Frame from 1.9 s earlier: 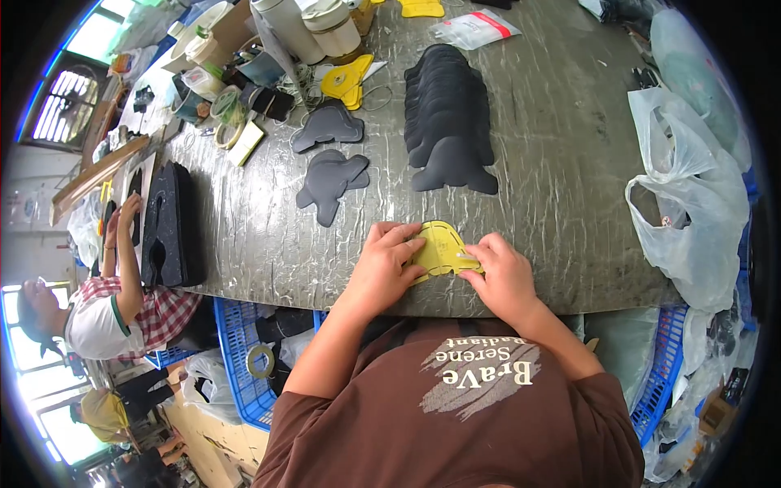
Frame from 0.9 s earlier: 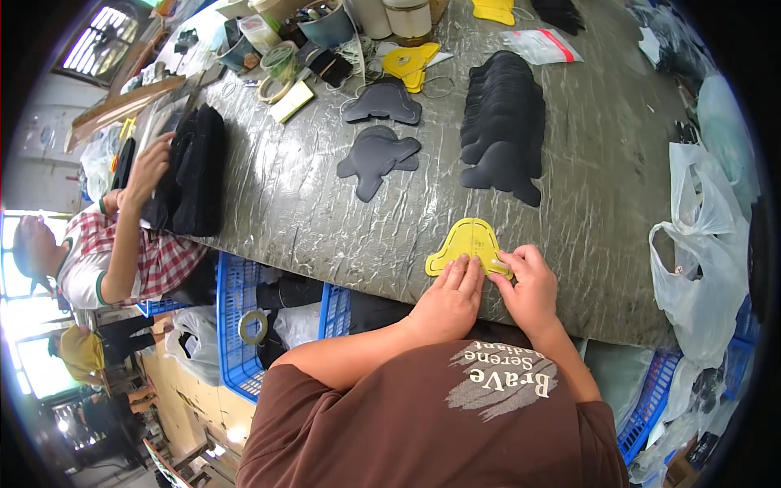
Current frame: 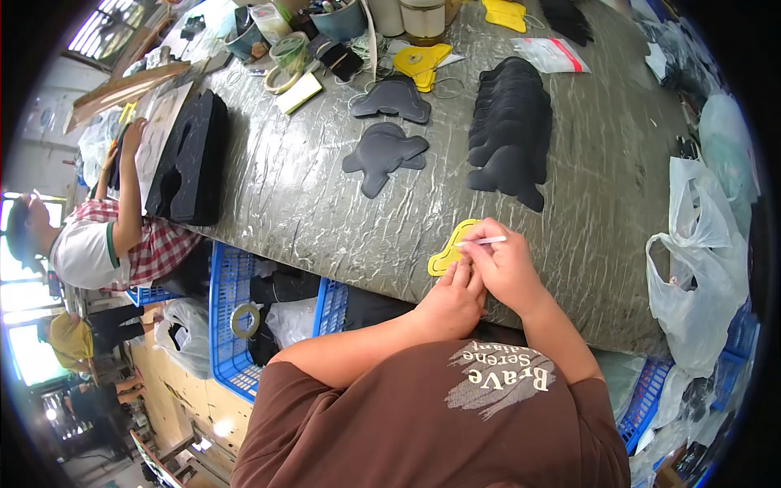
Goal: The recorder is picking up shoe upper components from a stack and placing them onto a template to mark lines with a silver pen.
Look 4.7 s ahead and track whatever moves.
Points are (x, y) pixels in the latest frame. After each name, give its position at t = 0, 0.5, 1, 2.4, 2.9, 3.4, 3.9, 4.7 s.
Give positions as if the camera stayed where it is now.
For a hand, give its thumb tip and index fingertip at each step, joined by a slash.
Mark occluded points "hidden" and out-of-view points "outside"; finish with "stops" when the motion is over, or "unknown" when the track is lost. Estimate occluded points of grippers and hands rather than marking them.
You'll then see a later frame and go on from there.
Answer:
yellow bell-shaped template: (459, 246) (457, 247) (466, 247) (471, 247) (472, 248) (475, 247) (478, 249) (470, 253)
silver marking pen: (483, 242) (476, 234) (487, 215) (521, 241) (535, 274) (526, 289) (464, 273) (496, 263)
left hand: (478, 312)/(477, 280) (477, 315)/(477, 282) (478, 313)/(481, 271) (478, 313)/(481, 273) (476, 313)/(479, 272) (471, 290)/(470, 267) (466, 253)/(469, 240) (466, 253)/(469, 239)
right hand: (469, 244)/(475, 245) (463, 240)/(468, 239) (473, 219)/(479, 219) (508, 239)/(511, 241) (520, 269)/(523, 271) (515, 282)/(521, 285) (456, 275)/(461, 273) (480, 265)/(485, 265)

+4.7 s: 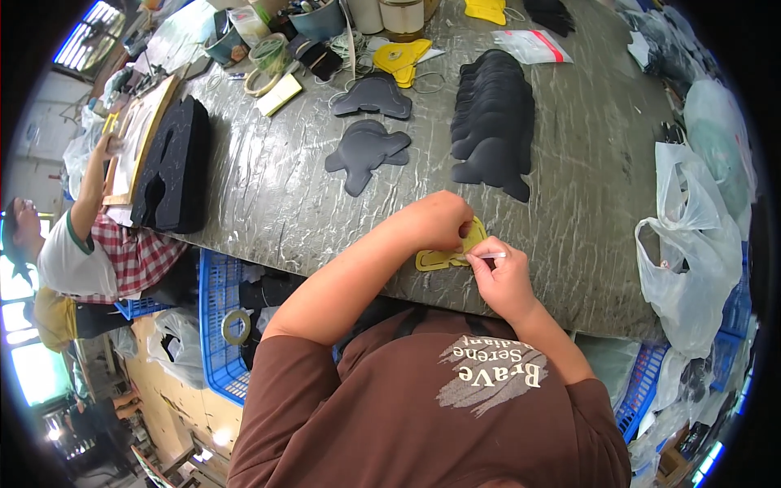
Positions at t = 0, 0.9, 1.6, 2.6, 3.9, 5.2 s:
yellow bell-shaped template: (459, 248) (464, 248) (464, 249) (458, 236) (459, 237) (450, 234)
silver marking pen: (486, 256) (503, 264) (512, 267) (493, 245) (483, 257) (453, 234)
black shoe upper piece: (492, 166) (492, 166) (492, 166) (480, 262) hidden hidden
left hand: (455, 248)/(457, 234) (453, 248)/(456, 235) (452, 250)/(456, 231) (451, 218)/(446, 202) (429, 263)/(433, 249) (470, 312)/(459, 264)
right hand: (469, 259)/(474, 259) (489, 263)/(494, 264) (505, 266)/(507, 262) (478, 270)/(495, 238) (479, 273)/(489, 254) (443, 240)/(445, 238)

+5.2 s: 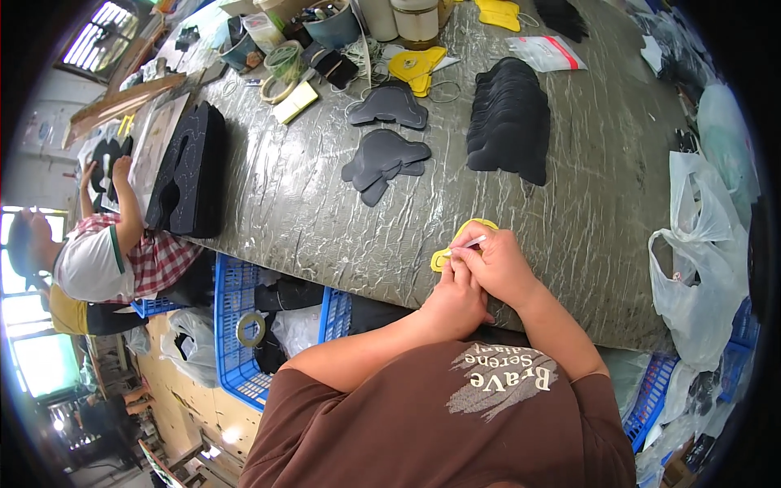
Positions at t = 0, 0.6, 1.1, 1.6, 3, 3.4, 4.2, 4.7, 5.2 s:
yellow bell-shaped template: (464, 244) (469, 247) (476, 247) hidden (475, 251) (481, 245) (481, 245) (483, 246) (475, 251)
silver marking pen: (466, 245) (486, 217) (506, 216) (513, 222) (506, 273) (460, 270) (465, 262) (457, 268) (496, 260)
right hand: (457, 251)/(459, 248) (477, 220)/(482, 220) (494, 215)/(501, 216) (501, 220)/(507, 221) (496, 273)/(501, 270) (450, 271)/(453, 269) (452, 265)/(458, 262) (449, 271)/(456, 271) (480, 260)/(486, 262)

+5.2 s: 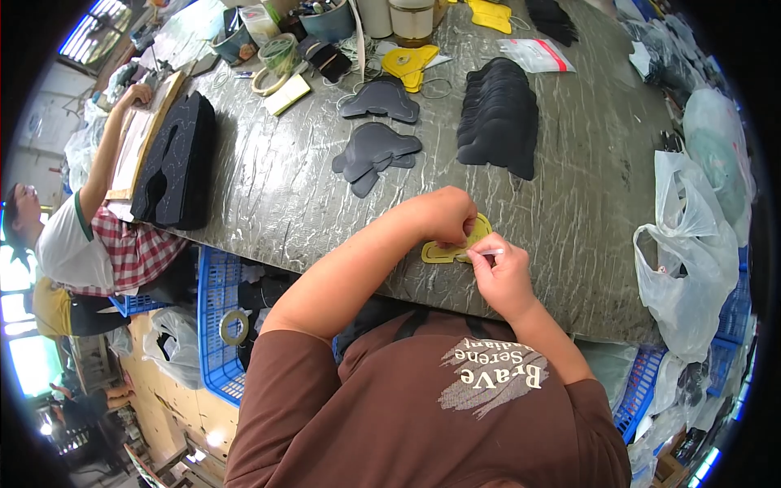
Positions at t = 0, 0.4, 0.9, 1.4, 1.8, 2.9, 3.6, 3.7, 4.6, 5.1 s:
yellow bell-shaped template: (464, 244) (464, 244) (464, 244) (467, 244) (465, 246) (409, 195) (467, 252) stops
silver marking pen: (486, 253) (494, 253) (491, 258) (503, 264) (531, 259) (500, 255) (492, 281) (493, 280) (498, 282) (492, 252)
black shoe upper piece: (497, 148) (497, 148) (497, 148) (497, 148) (497, 148) (475, 239) hidden hidden hidden hidden
left hand: (456, 245)/(455, 238) (456, 245)/(456, 238) (457, 245)/(456, 239) (457, 245)/(455, 239) (455, 242)/(464, 222) (390, 174)/(385, 162) (436, 277)/(439, 259) (436, 276)/(438, 260) (447, 289)/(455, 269) (467, 311)/(464, 270)
right hand: (470, 252)/(476, 254) (481, 254)/(488, 255) (479, 256)/(484, 257) (494, 262)/(499, 263) (524, 254)/(526, 252) (488, 272)/(498, 253) (485, 287)/(496, 269) (485, 286)/(496, 268) (489, 287)/(500, 271) (482, 249)/(481, 252)

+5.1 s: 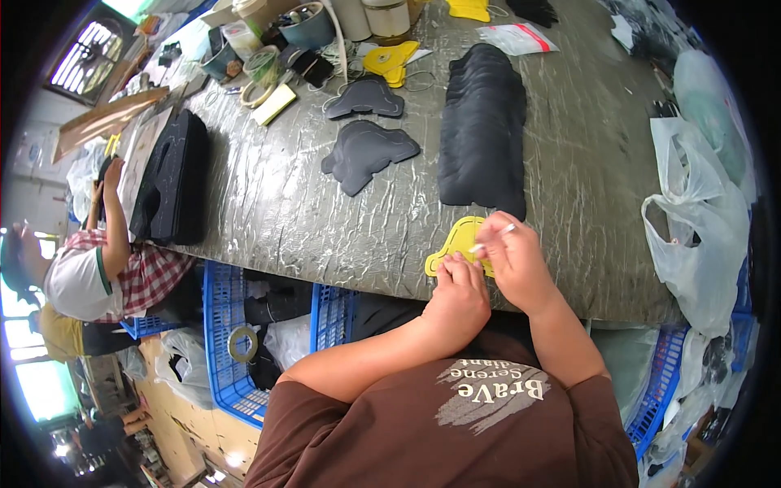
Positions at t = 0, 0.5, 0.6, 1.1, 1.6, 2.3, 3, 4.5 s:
silver marking pen: (492, 238) (469, 240) (473, 232) (489, 209) (498, 212) (523, 244) (525, 263) (454, 270)
left hand: (474, 306)/(467, 263) (470, 296)/(467, 270) (470, 295)/(467, 267) (468, 295)/(471, 264) (468, 294)/(470, 263) (470, 299)/(469, 264) (467, 301)/(466, 261) (461, 251)/(460, 237)
right hand: (481, 236)/(480, 239) (461, 241)/(465, 240) (465, 234)/(469, 233) (481, 209)/(484, 211) (492, 208)/(496, 212) (515, 242)/(519, 242) (519, 261)/(526, 262) (445, 274)/(453, 271)

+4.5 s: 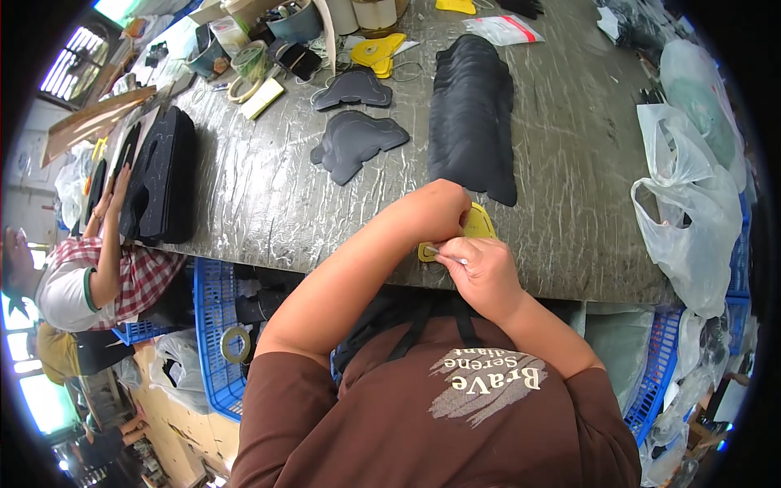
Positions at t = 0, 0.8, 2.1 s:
silver marking pen: (448, 255) (485, 243) (532, 213)
left hand: (453, 238)/(452, 224) (454, 241)/(450, 231) (449, 228)/(458, 189)
right hand: (438, 260)/(447, 256) (476, 244)/(484, 243) (523, 218)/(522, 209)

